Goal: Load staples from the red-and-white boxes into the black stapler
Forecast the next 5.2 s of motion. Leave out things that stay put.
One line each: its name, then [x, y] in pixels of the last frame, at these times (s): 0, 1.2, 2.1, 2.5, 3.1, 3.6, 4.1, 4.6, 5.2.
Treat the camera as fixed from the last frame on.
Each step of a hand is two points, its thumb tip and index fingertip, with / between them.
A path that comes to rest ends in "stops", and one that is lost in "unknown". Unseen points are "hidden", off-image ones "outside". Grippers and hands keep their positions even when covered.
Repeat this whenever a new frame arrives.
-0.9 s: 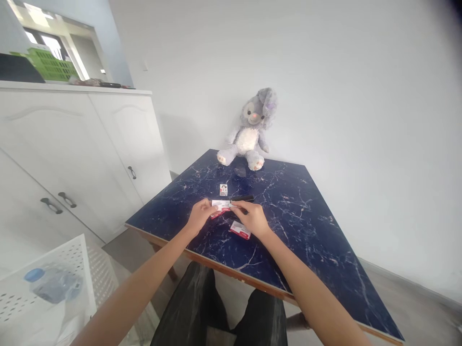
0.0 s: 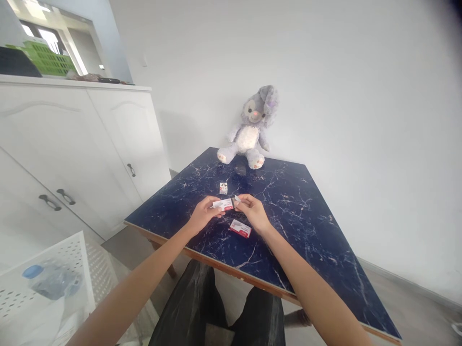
red-and-white staple box: [223, 205] [226, 208] [223, 214] [222, 218] stops
left hand: [222, 208]/[220, 202] [225, 214]/[226, 206] [224, 213]/[227, 207] [227, 204]/[230, 201] [224, 203]/[228, 199] stops
right hand: [235, 202]/[235, 200] [236, 205]/[239, 205] [252, 191]/[252, 192] [257, 195]/[255, 196] [252, 207]/[252, 206] [267, 197]/[267, 197] [261, 199]/[259, 197] [257, 204]/[253, 205] [260, 205]/[258, 199]

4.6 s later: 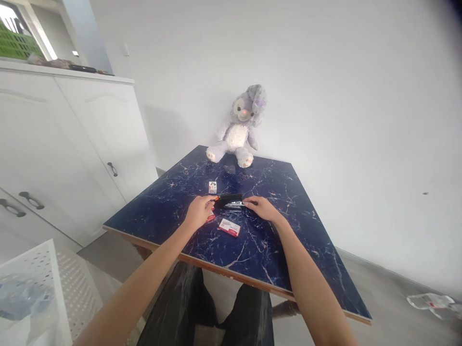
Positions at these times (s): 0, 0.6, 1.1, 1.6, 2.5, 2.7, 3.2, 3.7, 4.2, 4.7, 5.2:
red-and-white staple box: [211, 217] [211, 217] [211, 217] [215, 220] [212, 217] [211, 218] [210, 212] [212, 217] [215, 214] [223, 206] [227, 209]
red-and-white staple box: [230, 227] [230, 227] [230, 227] [230, 227] [244, 223] [219, 227] [217, 221] [219, 222] hidden hidden hidden
left hand: [213, 203]/[217, 198] [213, 204]/[217, 196] [215, 208]/[214, 195] [223, 231]/[226, 214] [245, 227]/[243, 206] [224, 232]/[221, 219] [214, 219]/[208, 215] [217, 231]/[211, 219] [222, 221]/[212, 211] [226, 219]/[227, 190] [228, 224]/[233, 188]
right hand: [246, 203]/[242, 203] [249, 204]/[247, 198] [240, 201]/[239, 191] [246, 195]/[243, 191] [247, 200]/[242, 195] [247, 202]/[241, 197] [246, 203]/[241, 195] [245, 204]/[240, 198] [245, 205]/[240, 201] [247, 208]/[240, 201] [245, 216]/[242, 215]

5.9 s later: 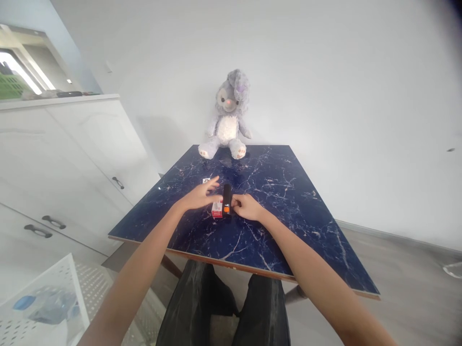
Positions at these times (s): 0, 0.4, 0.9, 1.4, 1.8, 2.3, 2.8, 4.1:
red-and-white staple box: [217, 208] [217, 208] [217, 207] [224, 202] [266, 184] [298, 184] [299, 183] [293, 183]
black stapler: [227, 200] [227, 199] [227, 199] [233, 197] [275, 181] [305, 178] [307, 181] [306, 173]
small white printed box: [206, 181] [213, 184] [219, 193] [224, 190] [264, 176] [294, 176] stops
left hand: [219, 196]/[219, 175] [216, 185]/[216, 181] [217, 200]/[218, 184] [226, 214]/[217, 182] [269, 196]/[259, 170] [298, 197]/[289, 172] [255, 187]/[256, 190] [253, 190]/[255, 186]
right hand: [239, 207]/[234, 208] [238, 207]/[233, 207] [238, 207]/[233, 207] [241, 188]/[237, 192] [284, 171]/[279, 179] [316, 175]/[308, 178] [275, 185]/[269, 182] [300, 177]/[306, 168]

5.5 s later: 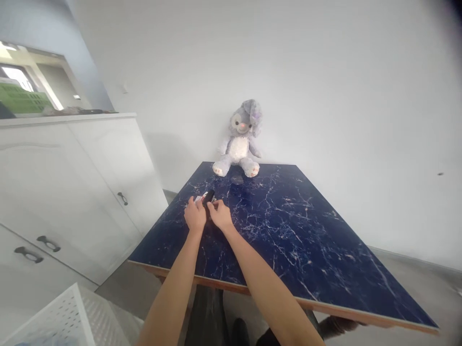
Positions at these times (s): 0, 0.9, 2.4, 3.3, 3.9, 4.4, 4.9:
black stapler: [209, 199] [220, 205] stops
right hand: [212, 201]/[215, 201] [227, 210]/[231, 210] [239, 209]/[234, 208] [255, 199]/[255, 198] [236, 207]/[236, 208] [232, 210]/[231, 211] [228, 212]/[229, 211]

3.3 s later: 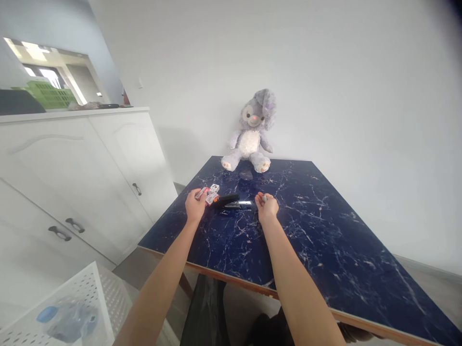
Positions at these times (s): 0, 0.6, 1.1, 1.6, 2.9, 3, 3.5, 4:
red-and-white staple box: [201, 193] [202, 193] [206, 193] [207, 194] [208, 190] stops
black stapler: [227, 201] [227, 201] [225, 201] [225, 201] [225, 190] stops
right hand: [263, 195]/[263, 195] [243, 203]/[243, 204] [238, 205]/[238, 206] [234, 207]/[235, 207] [238, 206]/[239, 195] [238, 206]/[239, 195] [238, 201]/[240, 193] [233, 201]/[234, 194]

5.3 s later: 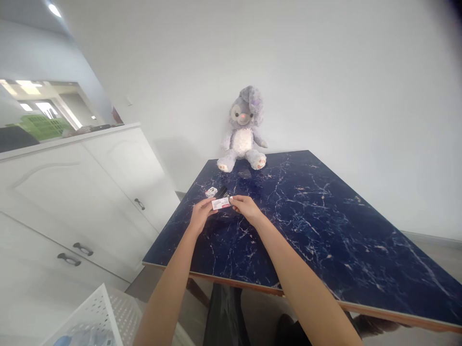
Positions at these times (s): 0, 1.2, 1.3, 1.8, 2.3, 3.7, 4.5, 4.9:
right hand: [228, 200]/[227, 200] [239, 191]/[236, 195] [238, 191]/[235, 196] [232, 199]/[229, 197] [231, 196]/[234, 195] [233, 192]/[233, 193] [229, 198]/[226, 194] [229, 201]/[229, 196]

